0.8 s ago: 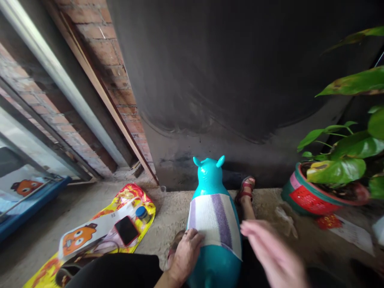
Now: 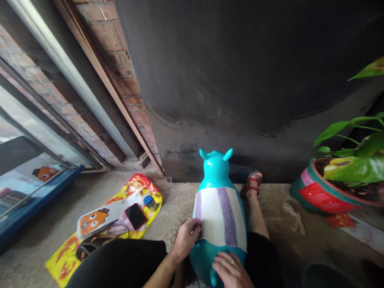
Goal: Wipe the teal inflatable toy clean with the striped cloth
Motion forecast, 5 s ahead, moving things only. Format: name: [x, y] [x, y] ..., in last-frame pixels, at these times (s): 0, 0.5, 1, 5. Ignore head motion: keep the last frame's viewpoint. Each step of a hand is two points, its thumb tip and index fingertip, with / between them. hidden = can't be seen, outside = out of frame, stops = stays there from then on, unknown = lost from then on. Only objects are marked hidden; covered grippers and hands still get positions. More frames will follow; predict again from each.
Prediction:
white and purple striped cloth: [220, 217] [217, 215] [215, 210] hidden
left hand: [197, 228]/[201, 225] [206, 259]/[203, 219] [218, 227]/[202, 202] unknown
right hand: [225, 269]/[211, 265] [222, 226]/[226, 211] [219, 204]/[224, 193] unknown

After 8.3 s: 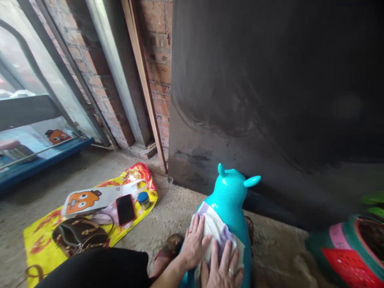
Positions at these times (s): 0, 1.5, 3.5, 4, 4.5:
white and purple striped cloth: [217, 238] [215, 248] [198, 244] [203, 268] [205, 249]

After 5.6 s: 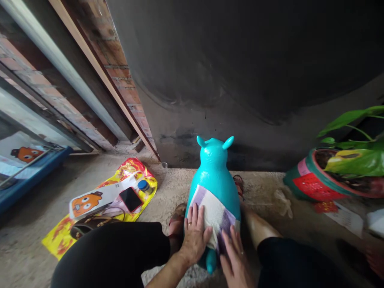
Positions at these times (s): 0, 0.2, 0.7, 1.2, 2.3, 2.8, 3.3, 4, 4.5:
white and purple striped cloth: [212, 218] [210, 211] [213, 207] [215, 190] [216, 207] [213, 216] [212, 206] [211, 205] [211, 194]
left hand: [205, 230]/[201, 210] [206, 218]/[202, 201] [204, 221]/[204, 204] [203, 236]/[190, 212] [205, 236]/[192, 212] unknown
right hand: [223, 255]/[223, 233] [215, 216]/[217, 202] [215, 213]/[222, 202] [220, 178]/[228, 172] [207, 198]/[215, 186] [207, 222]/[211, 210] [203, 206]/[210, 191] [204, 204]/[212, 190] [207, 190]/[216, 180]

